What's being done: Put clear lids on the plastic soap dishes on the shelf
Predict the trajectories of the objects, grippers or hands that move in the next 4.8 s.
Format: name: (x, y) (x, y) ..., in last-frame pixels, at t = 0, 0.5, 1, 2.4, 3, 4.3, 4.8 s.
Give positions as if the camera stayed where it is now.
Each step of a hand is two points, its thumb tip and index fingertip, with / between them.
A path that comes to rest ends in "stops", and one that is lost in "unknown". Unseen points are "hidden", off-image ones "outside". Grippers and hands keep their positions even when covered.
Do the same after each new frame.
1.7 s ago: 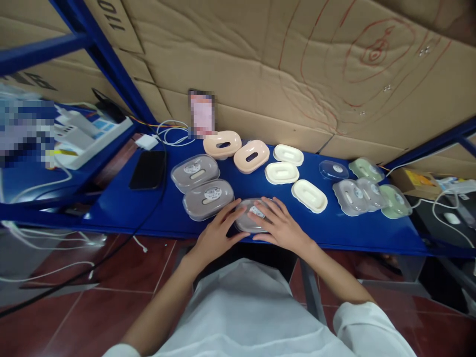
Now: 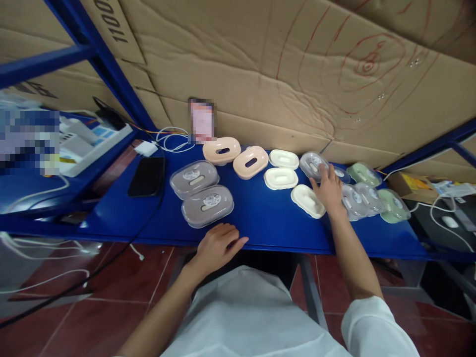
peach soap dish: (251, 163) (251, 163) (257, 202) (266, 189) (270, 197) (264, 183) (263, 184)
cream oval tray: (281, 178) (281, 178) (281, 178) (275, 199) hidden hidden hidden
cream oval tray: (307, 201) (307, 201) (307, 201) (307, 193) (316, 191) (303, 184) (303, 184)
clear lid with sticker: hidden hidden (262, 155) (262, 155) (262, 155) (263, 178) (263, 180)
grey soap dish with clear lid: (207, 205) (207, 205) (207, 205) (207, 205) (207, 205) (207, 205) (214, 197)
left hand: (246, 237)/(233, 247) (240, 233)/(242, 238) (250, 236)/(260, 220) (265, 203)/(267, 201) (259, 212)/(268, 209) (247, 194)/(257, 186) (230, 200)/(237, 183)
right hand: (311, 178)/(321, 165) (281, 176)/(271, 162) (268, 213)/(261, 210) (300, 205)/(297, 187) (296, 207)/(295, 191) (275, 199)/(265, 187) (274, 200)/(266, 189)

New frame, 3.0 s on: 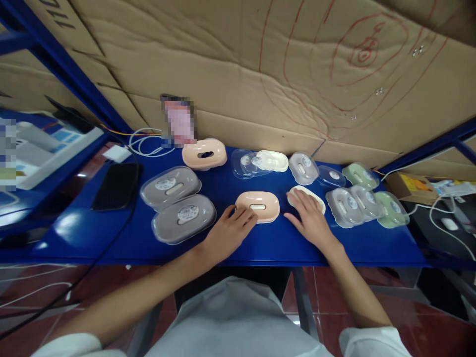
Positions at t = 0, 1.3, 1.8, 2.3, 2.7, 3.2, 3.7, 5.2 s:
peach soap dish: (257, 206) (249, 191) (249, 192) (260, 200) (228, 214) (186, 217) (179, 212) (179, 212)
peach soap dish: (205, 154) (205, 154) (205, 154) (205, 154) (205, 154) (218, 151) (253, 203) (249, 203)
cream oval tray: (306, 200) (294, 191) (294, 191) (294, 191) (294, 191) (294, 191) (289, 190) hidden
clear lid with sticker: (251, 162) (248, 187) (249, 189) (259, 198) (226, 212) (184, 215) (177, 210) (177, 210)
clear lid with sticker: (244, 165) (244, 165) (244, 165) (244, 165) (244, 165) (244, 165) (244, 165) (263, 181)
grey soap dish with clear lid: (184, 218) (184, 218) (190, 212) (212, 197) (207, 177) stops
left hand: (244, 224)/(255, 219) (230, 204)/(242, 195) (209, 214)/(215, 195) (207, 213)/(220, 193) (224, 236)/(233, 217) (183, 234)/(190, 217) (240, 222)/(249, 215) (239, 220)/(242, 217)
right hand: (286, 216)/(285, 198) (262, 209)/(250, 196) (262, 209)/(253, 198) (271, 215)/(262, 197) (237, 209)/(222, 197) (230, 156)/(227, 156) (283, 195)/(278, 186) (260, 193)/(266, 178)

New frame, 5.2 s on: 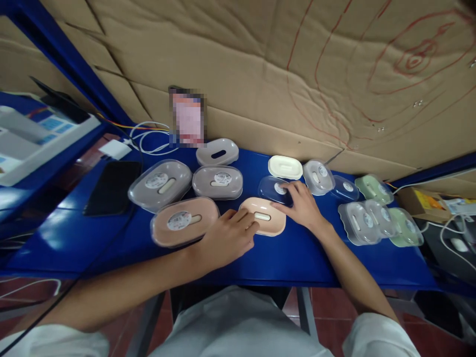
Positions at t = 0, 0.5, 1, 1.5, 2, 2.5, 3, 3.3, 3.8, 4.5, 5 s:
peach soap dish: (263, 216) (263, 209) (259, 207) (263, 195) (260, 173) stops
cream oval tray: (285, 168) (285, 168) (285, 168) (285, 168) (285, 168) (285, 168) (296, 194) (275, 238) hidden hidden hidden
clear lid with sticker: (276, 189) (284, 189) (260, 203) (263, 191) (262, 171) stops
grey soap dish: (217, 153) (217, 153) (217, 153) (217, 153) (213, 153) (263, 215) (268, 207) (271, 218) (269, 222) (264, 213) (269, 221)
clear lid with sticker: (345, 187) (345, 187) (345, 187) (345, 187) (345, 187) (345, 187) (345, 187) (345, 187) (345, 187) (343, 185) (338, 181)
left hand: (249, 232)/(253, 230) (248, 223)/(260, 209) (246, 222)/(256, 205) (248, 222)/(261, 207) (261, 231)/(245, 232) (255, 233)/(260, 223) (258, 227)/(256, 222) (259, 234)/(258, 232) (252, 235)/(256, 232) (249, 230)/(264, 225) (254, 236)/(262, 231)
right hand: (273, 203)/(278, 186) (290, 204)/(285, 188) (271, 225)/(258, 207) (273, 213)/(264, 196) (229, 161)/(220, 155) (277, 234)/(267, 227) (297, 215)/(292, 208) (289, 245)/(291, 231) (285, 240)/(278, 226) (343, 194)/(343, 182) (332, 180)/(340, 175)

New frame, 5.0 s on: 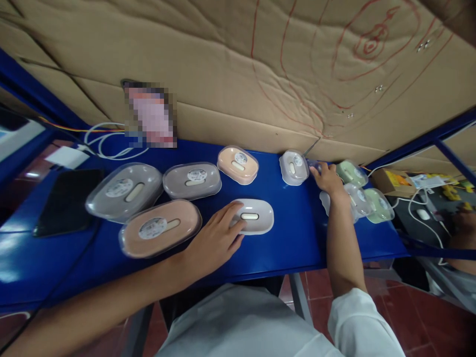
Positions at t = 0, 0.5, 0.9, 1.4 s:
grey soap dish: (250, 216) (249, 215) (246, 207) (245, 205)
clear lid with sticker: (318, 170) (309, 174) (248, 205) (248, 205)
left hand: (239, 232)/(246, 227) (235, 230)/(244, 197) (238, 225)/(243, 197) (231, 224)/(243, 202)
right hand: (313, 170)/(320, 164) (306, 184)/(306, 162) (258, 224)/(246, 207) (256, 228)/(246, 210)

